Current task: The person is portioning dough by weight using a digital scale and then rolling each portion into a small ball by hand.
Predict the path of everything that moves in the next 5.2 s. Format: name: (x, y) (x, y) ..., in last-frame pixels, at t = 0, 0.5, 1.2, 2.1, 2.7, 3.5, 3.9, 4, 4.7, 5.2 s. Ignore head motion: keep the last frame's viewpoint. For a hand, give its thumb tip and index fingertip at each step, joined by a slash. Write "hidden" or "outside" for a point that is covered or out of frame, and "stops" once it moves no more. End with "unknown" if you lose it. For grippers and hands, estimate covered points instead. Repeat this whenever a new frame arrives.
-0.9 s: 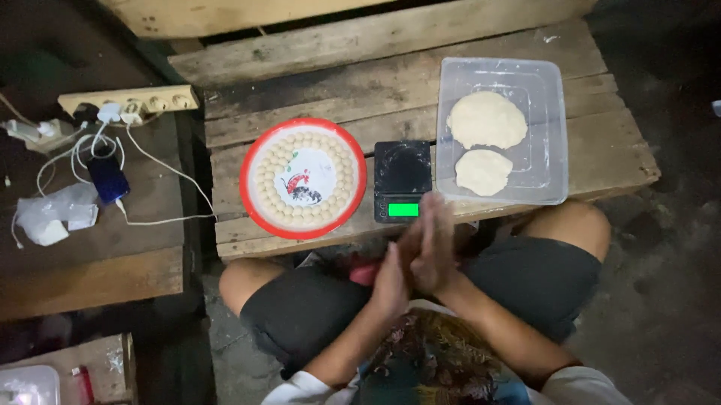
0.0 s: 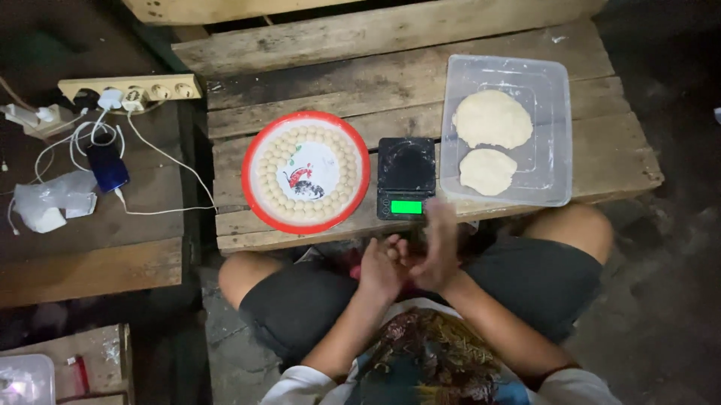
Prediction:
left hand: (367, 234)/(391, 232) (294, 207)/(313, 193) (287, 185)/(280, 183) (296, 173)/(275, 159) (412, 228)/(410, 207) outside outside outside outside outside
right hand: (416, 273)/(429, 208) (427, 234)/(451, 198) (421, 225)/(435, 197) (424, 222)/(437, 197) (504, 180)/(513, 165) (530, 169)/(544, 160) (534, 165)/(549, 158) stops

